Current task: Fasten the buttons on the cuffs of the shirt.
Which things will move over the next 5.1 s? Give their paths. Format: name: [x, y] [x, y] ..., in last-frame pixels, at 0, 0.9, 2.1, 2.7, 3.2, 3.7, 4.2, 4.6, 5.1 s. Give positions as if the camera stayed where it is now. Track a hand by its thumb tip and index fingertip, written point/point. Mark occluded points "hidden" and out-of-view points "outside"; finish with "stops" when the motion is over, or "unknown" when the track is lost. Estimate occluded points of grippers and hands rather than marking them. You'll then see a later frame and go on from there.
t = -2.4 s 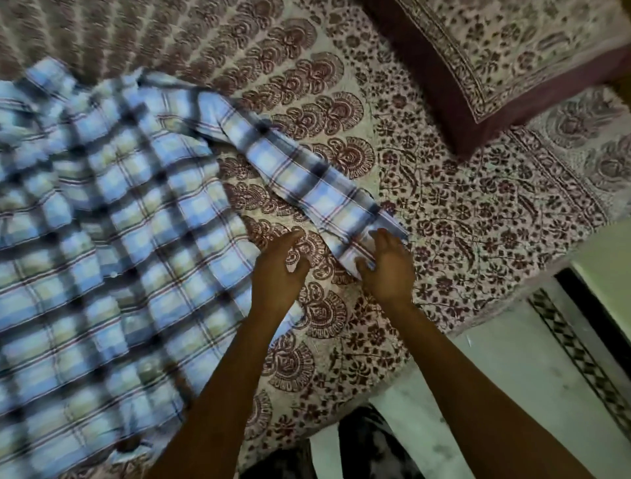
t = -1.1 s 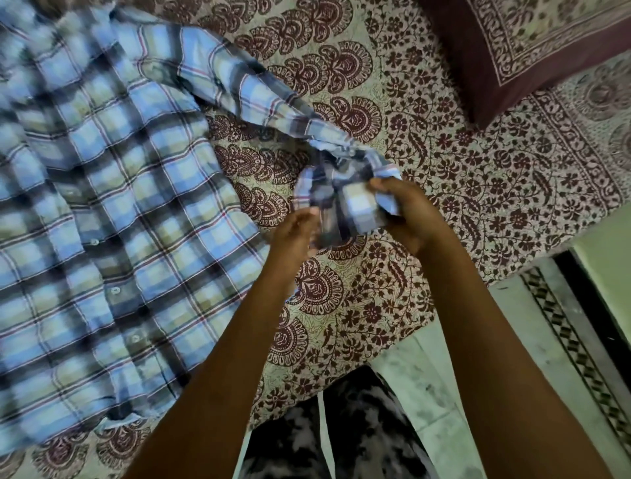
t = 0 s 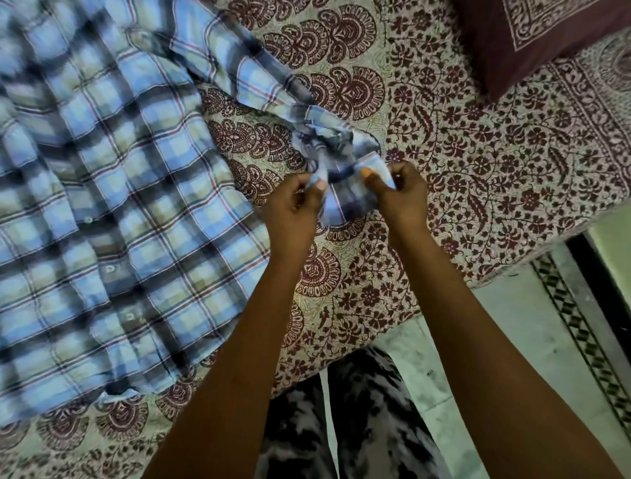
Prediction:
blue plaid shirt: [94, 183] [93, 184] [103, 184] [102, 185] [105, 185] stops
left hand: [319, 182]/[325, 181] [318, 179]/[325, 185] [323, 188]/[326, 178] [334, 181]/[328, 187] [334, 178]/[329, 171] [332, 170]/[332, 170] [337, 178]/[332, 179] [332, 170]/[343, 178] [340, 191]/[339, 176]
right hand: [365, 174]/[378, 176] [338, 180]/[341, 170] [341, 181]/[341, 167] [341, 172]/[351, 145] [341, 167]/[339, 161] [339, 175]/[337, 171] [340, 182]/[340, 179] [344, 182]/[346, 171] [367, 193]/[359, 178]

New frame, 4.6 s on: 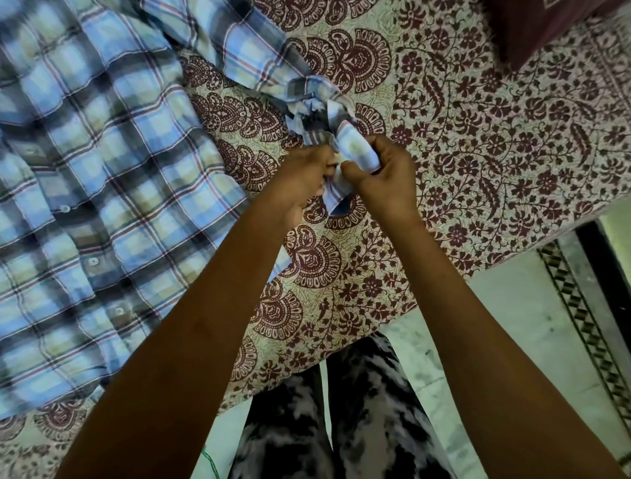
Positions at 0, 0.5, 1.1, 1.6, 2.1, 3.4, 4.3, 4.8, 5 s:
blue plaid shirt: [82, 170] [84, 169] [71, 170] [57, 200] [57, 200] [56, 204] [80, 206] [78, 207] [71, 215]
left hand: [332, 152]/[344, 162] [341, 177]/[340, 159] [339, 219]/[327, 211] [157, 372]/[142, 324] outside outside outside outside outside
right hand: [345, 166]/[348, 154] [371, 180]/[362, 161] [402, 205]/[421, 185] [240, 340]/[258, 285] outside outside outside outside outside

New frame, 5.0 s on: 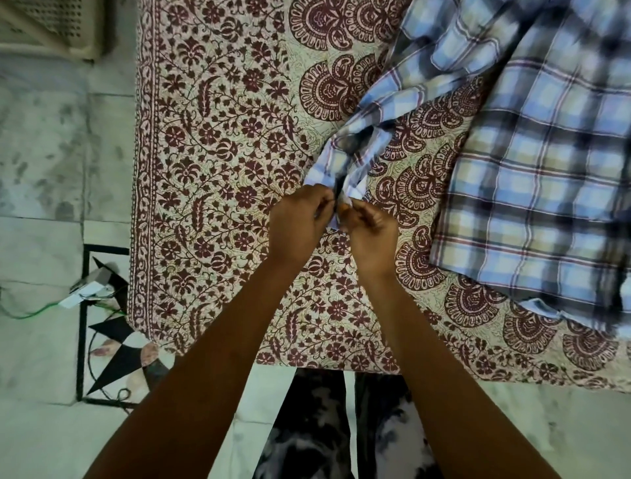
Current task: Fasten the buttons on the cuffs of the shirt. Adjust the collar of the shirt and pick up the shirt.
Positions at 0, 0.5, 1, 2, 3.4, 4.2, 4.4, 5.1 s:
blue plaid shirt: [557, 133] [558, 141] [554, 144] [543, 150] [630, 102] outside outside outside
left hand: [335, 197]/[331, 196] [344, 198]/[337, 198] [338, 193]/[335, 194] [331, 192]/[338, 192] [274, 191]/[254, 167] outside outside outside
right hand: [340, 210]/[340, 199] [353, 205]/[351, 201] [345, 207]/[342, 202] [350, 204]/[345, 201] [363, 206]/[363, 194] outside outside outside

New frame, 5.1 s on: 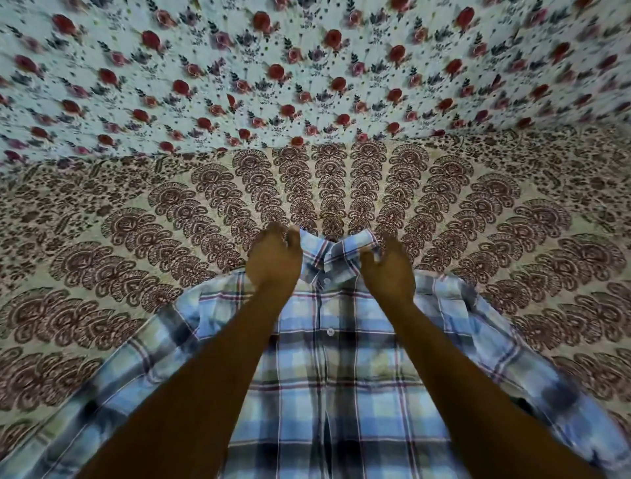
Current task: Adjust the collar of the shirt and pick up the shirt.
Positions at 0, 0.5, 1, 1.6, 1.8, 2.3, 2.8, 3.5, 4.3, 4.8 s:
blue plaid shirt: [327, 390] [329, 391] [332, 474] [333, 469] [331, 422] [329, 390] [329, 392] [330, 403] [330, 408] [330, 401]
black hanger with gold hook: hidden [341, 246] [344, 301] [340, 280] [337, 255] [330, 237] [337, 247] [334, 256] stops
left hand: [292, 228]/[283, 229] [308, 239]/[294, 255] [308, 298]/[306, 259] [321, 242]/[321, 262] [321, 232]/[309, 248] [307, 238]/[304, 249] [295, 241]/[289, 248] [287, 277]/[287, 282] [292, 280]/[300, 278] [282, 272]/[285, 269]
right hand: [365, 247]/[387, 233] [366, 243]/[373, 245] [382, 300]/[376, 299] [386, 261]/[391, 287] [378, 235]/[384, 247] [366, 234]/[366, 245] [377, 244]/[384, 250] [381, 266]/[375, 278] [390, 261]/[375, 269] [385, 258]/[390, 257]

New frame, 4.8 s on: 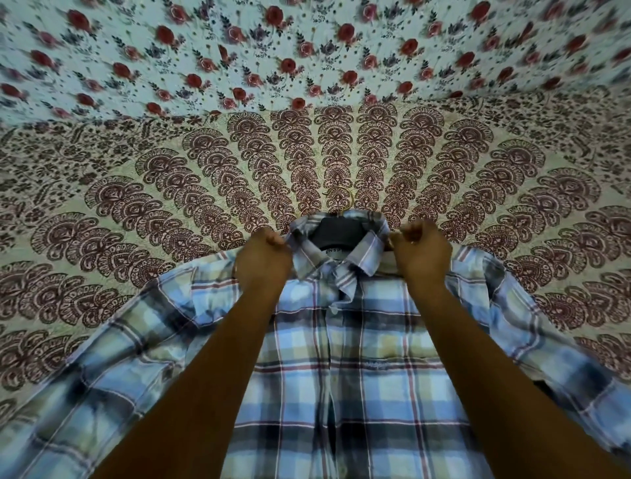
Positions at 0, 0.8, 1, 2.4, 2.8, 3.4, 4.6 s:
left hand: [282, 246]/[285, 243] [269, 214]/[276, 210] [264, 248]/[266, 243] unknown
right hand: [395, 232]/[400, 231] [395, 207]/[386, 208] [386, 243]/[399, 251] unknown

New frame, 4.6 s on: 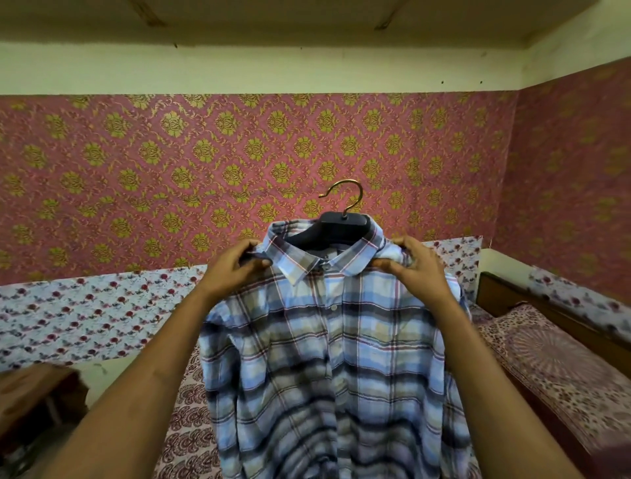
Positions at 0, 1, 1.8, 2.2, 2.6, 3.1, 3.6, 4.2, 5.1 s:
blue plaid shirt: [335, 370] [294, 377] [315, 386] [343, 377] [344, 377] [358, 379] [348, 385] outside hidden
black hanger with gold hook: [340, 227] [323, 232] [348, 237] [359, 224] [356, 223] [358, 228] [377, 222] [543, 237] hidden
left hand: [271, 258]/[268, 250] [244, 251]/[249, 240] [260, 255]/[268, 244] [239, 301]/[243, 274] [215, 291]/[216, 275] [286, 265]/[289, 261] [303, 255]/[296, 256] [394, 267]/[386, 269] unknown
right hand: [369, 260]/[383, 249] [421, 310]/[422, 309] [390, 279]/[396, 283] [403, 255]/[418, 260] [411, 252]/[434, 263] [409, 261]/[425, 245] [417, 257]/[434, 262] [626, 337]/outside unknown

